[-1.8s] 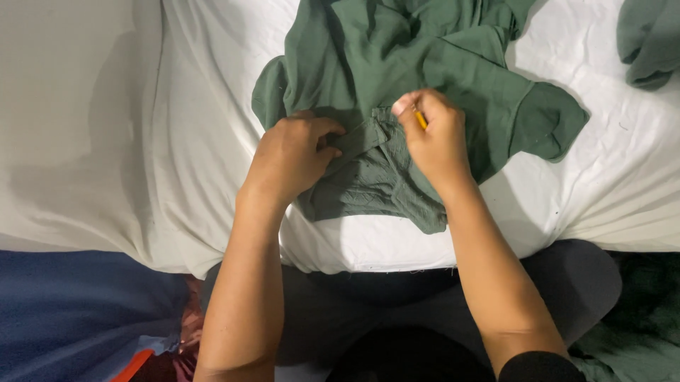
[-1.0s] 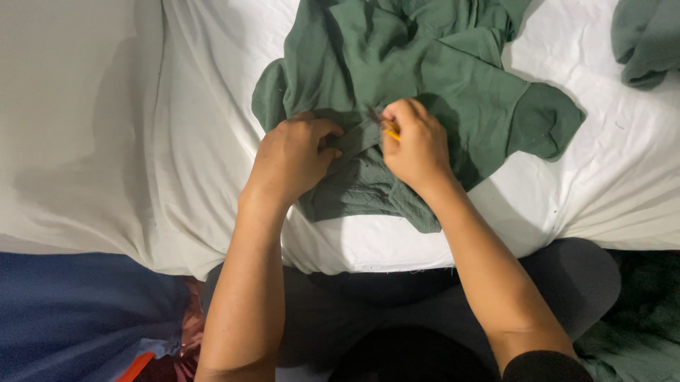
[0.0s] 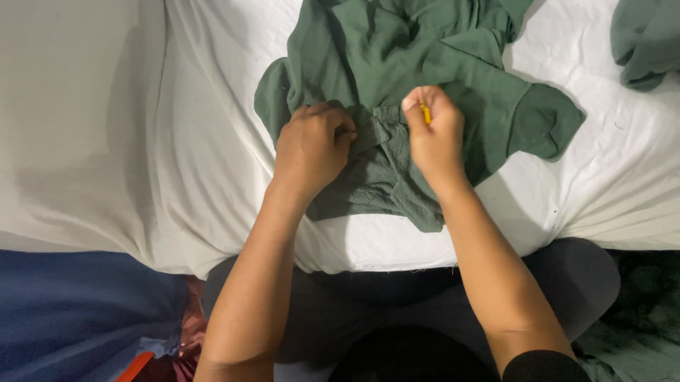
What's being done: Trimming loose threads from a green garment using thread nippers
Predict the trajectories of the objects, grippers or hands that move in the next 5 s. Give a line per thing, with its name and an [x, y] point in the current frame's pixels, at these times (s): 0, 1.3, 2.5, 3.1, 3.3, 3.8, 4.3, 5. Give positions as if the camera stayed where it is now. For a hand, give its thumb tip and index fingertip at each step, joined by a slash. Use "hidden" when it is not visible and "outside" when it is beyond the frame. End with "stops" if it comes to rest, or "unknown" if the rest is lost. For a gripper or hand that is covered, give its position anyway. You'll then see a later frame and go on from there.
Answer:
yellow thread nippers: [425, 110] [400, 185] [400, 198] [417, 217] [379, 216] [395, 213] [410, 211] [467, 197]
green hooded sweatshirt: [402, 85] [399, 98] [396, 103] [397, 104] [397, 105] [398, 101] [400, 102] [403, 103]
left hand: [348, 137]/[350, 130] [312, 200]/[290, 179] [299, 200]/[302, 174] [303, 198]/[309, 169] [301, 200]/[307, 167] [304, 203]/[305, 165] [323, 203]/[331, 173] [376, 237]/[366, 236]
right hand: [409, 102]/[408, 107] [384, 176]/[386, 165] [377, 191]/[381, 205] [401, 206]/[403, 200] [376, 209]/[371, 200] [382, 274]/[383, 282] [402, 214]/[404, 195] [435, 188]/[430, 177]

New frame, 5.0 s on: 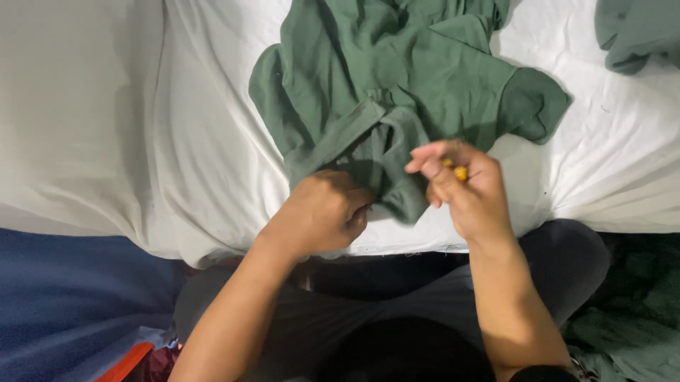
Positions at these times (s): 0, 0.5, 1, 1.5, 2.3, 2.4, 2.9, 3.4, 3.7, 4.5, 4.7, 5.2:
yellow thread nippers: [455, 170] [415, 167] [373, 142] [400, 140] [371, 161] [347, 171] [366, 166] [379, 164] [394, 174] [374, 168] [393, 161] [381, 177]
green hooded sweatshirt: [391, 81] [389, 84] [393, 83] [384, 85] stops
left hand: [368, 214]/[358, 213] [365, 224]/[369, 208] [308, 180]/[296, 160] [301, 181]/[293, 175] [291, 171]/[282, 157] [297, 170]/[283, 155] [299, 164]/[289, 141] [306, 176]/[305, 142] [308, 169]/[312, 133] [338, 170]/[342, 154] [344, 173]/[347, 152] [343, 163]/[340, 157]
right hand: [423, 162]/[418, 153] [398, 167]/[407, 150] [362, 146]/[365, 114] [391, 138]/[394, 135] [358, 154]/[354, 150] [353, 170]/[347, 163] [358, 161]/[357, 156] [369, 149]/[369, 154] [377, 156]/[377, 166] [364, 156]/[369, 159] [376, 152]/[376, 153] [368, 182]/[378, 161]

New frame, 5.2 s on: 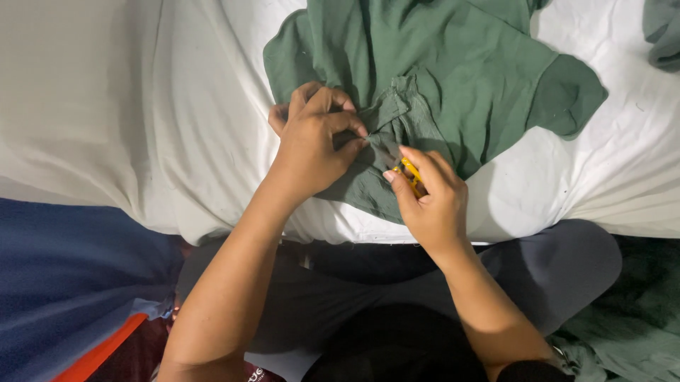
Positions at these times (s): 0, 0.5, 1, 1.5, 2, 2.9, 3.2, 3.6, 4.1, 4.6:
yellow thread nippers: [403, 167] [398, 166] [397, 165] [394, 164] [395, 164] [398, 165] [421, 159] [441, 173] [441, 163] [390, 164]
left hand: [361, 148]/[360, 141] [363, 147]/[359, 140] [363, 147]/[359, 139] [363, 147]/[359, 139] [363, 148]/[360, 140] [367, 149]/[366, 137] [363, 150]/[358, 141] [352, 152]/[350, 140] [334, 172]/[338, 140] [342, 163]/[345, 144]
right hand: [388, 171]/[400, 149] [387, 165]/[393, 153] [386, 166]/[392, 152] [385, 163]/[392, 150] [386, 165]/[392, 152] [387, 167]/[400, 158] [407, 153]/[407, 154] [420, 160]/[429, 168] [430, 155]/[434, 159] [394, 165]/[395, 152]

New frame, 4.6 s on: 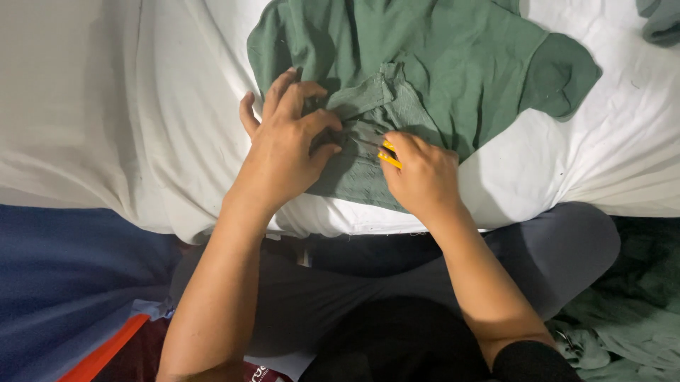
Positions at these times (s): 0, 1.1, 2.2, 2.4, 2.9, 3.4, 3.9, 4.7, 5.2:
yellow thread nippers: [382, 153] [410, 159] [432, 175] [448, 189] [392, 179] [357, 154] [393, 173] [397, 164] [423, 196]
left hand: [333, 153]/[335, 133] [339, 134]/[332, 131] [345, 139]/[344, 142] [343, 191]/[340, 195] [315, 152]/[302, 106] [306, 142]/[303, 108] [298, 144]/[300, 110] [344, 150]/[345, 145] [339, 153]/[340, 148]
right hand: [386, 153]/[387, 140] [397, 152]/[402, 145] [414, 156]/[410, 168] [431, 174]/[418, 187] [382, 169]/[385, 165] [358, 151]/[355, 144] [369, 158]/[369, 155] [379, 156]/[387, 148] [402, 186]/[399, 190]

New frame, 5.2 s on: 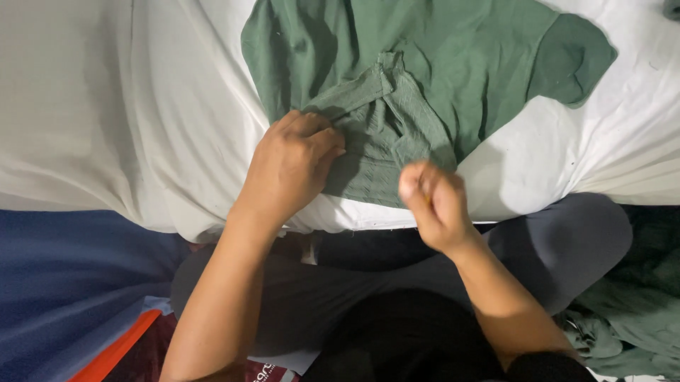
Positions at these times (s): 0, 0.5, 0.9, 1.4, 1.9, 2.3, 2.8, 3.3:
yellow thread nippers: [424, 193] [362, 178] [379, 178] [400, 178] [373, 211] [361, 213] [357, 211] [409, 199]
left hand: [337, 151]/[338, 146] [323, 188]/[318, 179] [315, 180]/[312, 170] [342, 184]/[341, 172] [331, 166]/[333, 164] [325, 172]/[330, 170] [325, 173]/[330, 176] [340, 210]/[333, 208]
right hand: [402, 183]/[399, 187] [362, 177]/[358, 164] [343, 232]/[345, 235] [387, 185]/[384, 174] [384, 200]/[351, 213] [369, 201]/[340, 217] [362, 199]/[341, 213] [424, 185]/[389, 191]

